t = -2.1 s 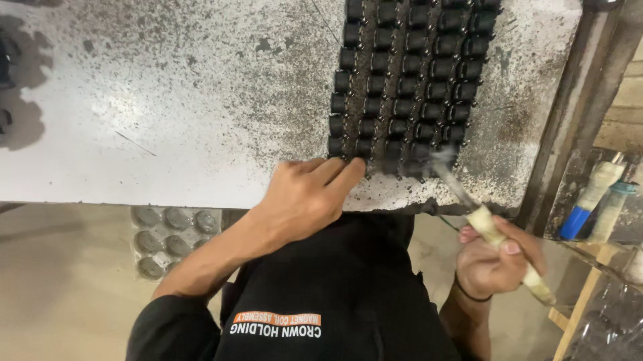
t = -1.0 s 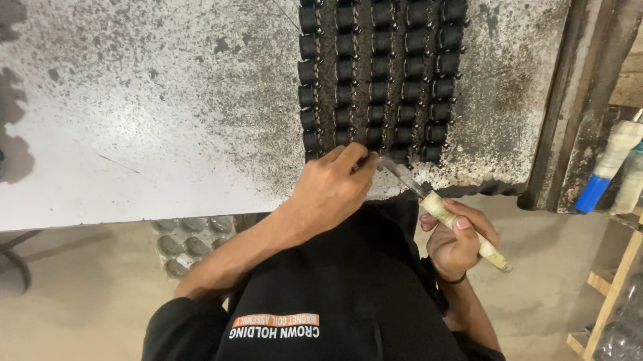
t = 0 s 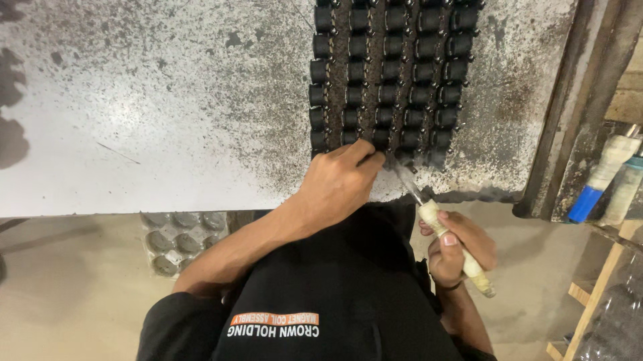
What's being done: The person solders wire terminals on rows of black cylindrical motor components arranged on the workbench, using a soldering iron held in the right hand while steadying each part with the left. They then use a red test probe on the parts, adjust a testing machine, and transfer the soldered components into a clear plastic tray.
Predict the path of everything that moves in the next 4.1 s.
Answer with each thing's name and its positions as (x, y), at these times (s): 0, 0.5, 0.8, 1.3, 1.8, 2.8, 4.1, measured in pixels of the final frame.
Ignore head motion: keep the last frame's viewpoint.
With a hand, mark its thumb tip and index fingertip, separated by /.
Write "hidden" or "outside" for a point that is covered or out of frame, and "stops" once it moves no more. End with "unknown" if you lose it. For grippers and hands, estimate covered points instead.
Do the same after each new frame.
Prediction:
soldering iron with taped cream handle: (435, 218) (488, 215) (457, 202) (453, 194) (450, 198) (470, 185) (452, 181)
left hand: (367, 174)/(379, 160) (359, 188)/(382, 160) (382, 151)/(403, 119) (377, 160)/(386, 137) (373, 159)/(385, 138) (397, 128)/(415, 98) (377, 135)/(389, 120)
right hand: (456, 234)/(449, 211) (509, 237)/(507, 215) (476, 219)/(470, 197) (476, 206)/(464, 189) (470, 216)/(464, 196) (494, 203)/(490, 185) (476, 197)/(474, 178)

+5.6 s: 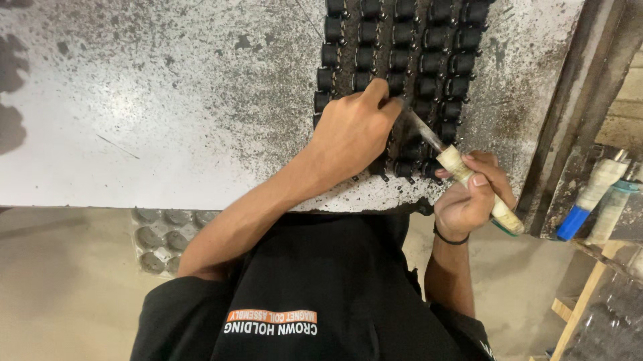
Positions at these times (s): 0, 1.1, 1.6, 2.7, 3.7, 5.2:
soldering iron with taped cream handle: (457, 166) (457, 168) (488, 164) (465, 144) (479, 126) (471, 119)
thin solder wire: hidden hidden hidden (298, 201) hidden (292, 189)
left hand: (384, 118)/(395, 105) (384, 117)/(388, 111) (403, 142)/(422, 119) (388, 100)/(392, 93) (392, 51)/(454, 10) (395, 65)/(400, 61)
right hand: (480, 181)/(469, 163) (478, 181)/(467, 163) (513, 180)/(504, 159) (485, 157)/(476, 141) (500, 141)/(492, 120) (495, 129)/(486, 112)

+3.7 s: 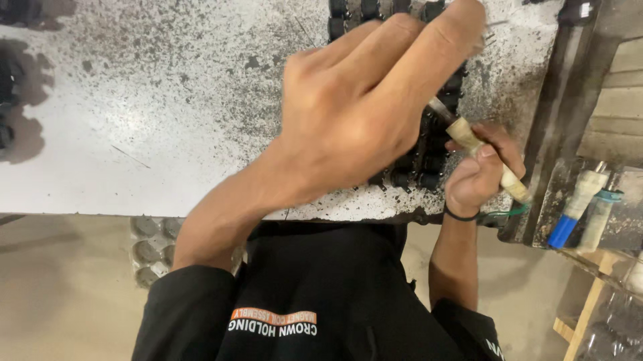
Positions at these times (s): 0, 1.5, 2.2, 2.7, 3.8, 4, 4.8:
soldering iron with taped cream handle: (466, 137) (459, 131) (463, 130) (462, 129) (471, 101) (470, 97) (468, 103)
left hand: (386, 67)/(436, 34) (389, 83)/(393, 79) (390, 83)/(393, 79) (388, 83)/(394, 74) (391, 53)/(395, 52) (395, 58)/(395, 57) (393, 52)/(399, 41)
right hand: (485, 151)/(478, 132) (481, 140)/(472, 125) (487, 137)/(476, 122) (485, 139)/(478, 123) (499, 107)/(485, 93) (500, 103)/(485, 92) (490, 111)/(480, 94)

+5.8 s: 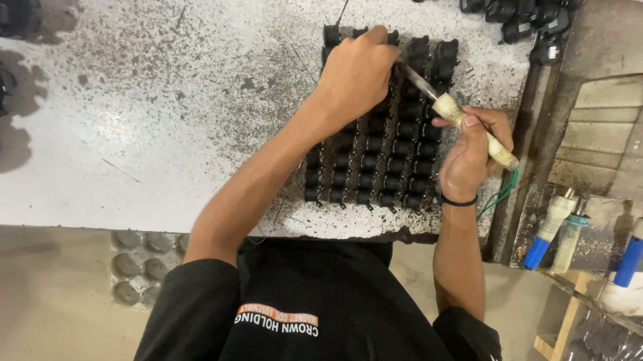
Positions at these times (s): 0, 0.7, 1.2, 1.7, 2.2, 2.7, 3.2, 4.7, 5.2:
soldering iron with taped cream handle: (452, 112) (453, 113) (487, 109) (458, 86) (456, 84) (464, 85) (457, 85) (491, 94) (492, 92)
thin solder wire: (288, 191) (295, 176) (311, 163) (300, 155) (301, 158) (302, 154) (303, 152) (319, 155) (327, 150)
left hand: (383, 64)/(386, 61) (379, 67)/(392, 62) (391, 64)/(401, 51) (379, 41)/(395, 30) (386, 35)/(387, 36) (385, 37)/(384, 40) (390, 33)/(393, 29) (420, 39)/(419, 40) (425, 37)/(429, 38)
right hand: (474, 117)/(468, 111) (477, 118)/(472, 113) (506, 116)/(501, 109) (482, 86)/(475, 83) (480, 83)/(472, 80) (486, 86)/(479, 83) (479, 84)/(473, 82) (516, 96)/(508, 92) (517, 94)/(510, 91)

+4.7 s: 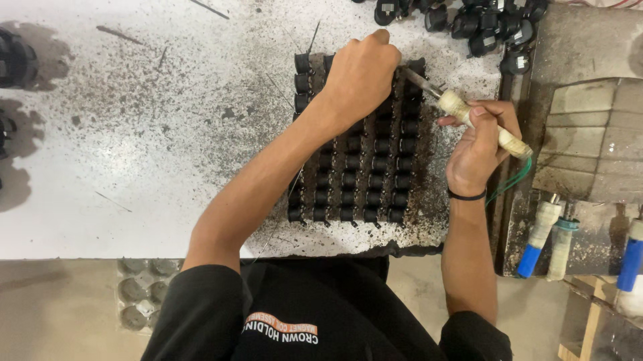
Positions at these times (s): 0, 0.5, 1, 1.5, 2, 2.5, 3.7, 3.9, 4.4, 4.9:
soldering iron with taped cream handle: (459, 108) (459, 107) (471, 110) (455, 132) (455, 130) (456, 130) (455, 151) (452, 153) (450, 155) (456, 157)
thin solder wire: (298, 178) (305, 172) (299, 178) (299, 196) (299, 193) (302, 192) (290, 222) (289, 224) (288, 225) (283, 229)
left hand: (384, 62)/(384, 63) (388, 60)/(392, 60) (393, 61)/(393, 54) (385, 93)/(393, 83) (386, 88)/(385, 90) (384, 87)/(390, 87) (381, 112)/(383, 109) (381, 114)/(381, 114) (381, 112)/(384, 112) (385, 109)/(386, 104)
right hand: (483, 109)/(475, 105) (483, 107)/(476, 105) (499, 110)/(492, 106) (479, 132)/(470, 130) (479, 131)/(473, 129) (482, 133)/(474, 130) (476, 156)/(470, 151) (474, 157)/(468, 154) (477, 158)/(471, 155) (479, 164)/(475, 156)

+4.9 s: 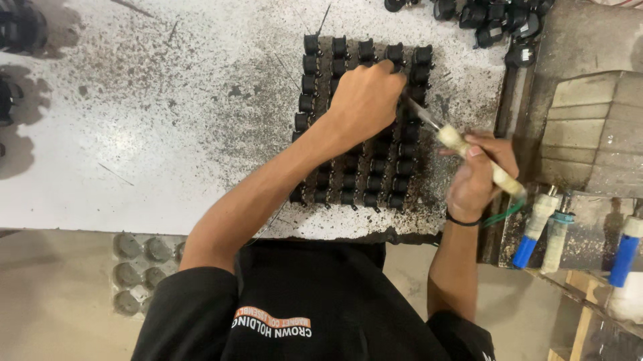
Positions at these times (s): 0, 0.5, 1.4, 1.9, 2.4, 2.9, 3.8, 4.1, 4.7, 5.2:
soldering iron with taped cream handle: (456, 142) (446, 162) (445, 162) (446, 162) (448, 161) (443, 181) (444, 180) (445, 180) (470, 186) (439, 199)
left hand: (389, 93)/(390, 88) (380, 119)/(390, 110) (383, 119)/(389, 115) (382, 113)/(392, 109) (386, 112)/(390, 100) (377, 142)/(387, 132) (381, 135)/(384, 133) (385, 136)/(384, 134) (383, 132)/(383, 123) (375, 159)/(383, 150)
right hand: (479, 150)/(475, 142) (466, 169)/(461, 163) (466, 171)/(463, 164) (469, 171)/(466, 165) (474, 171)/(471, 163) (462, 191)/(459, 183) (465, 189)/(462, 181) (465, 190)/(463, 182) (486, 199)/(485, 190) (458, 213)/(456, 205)

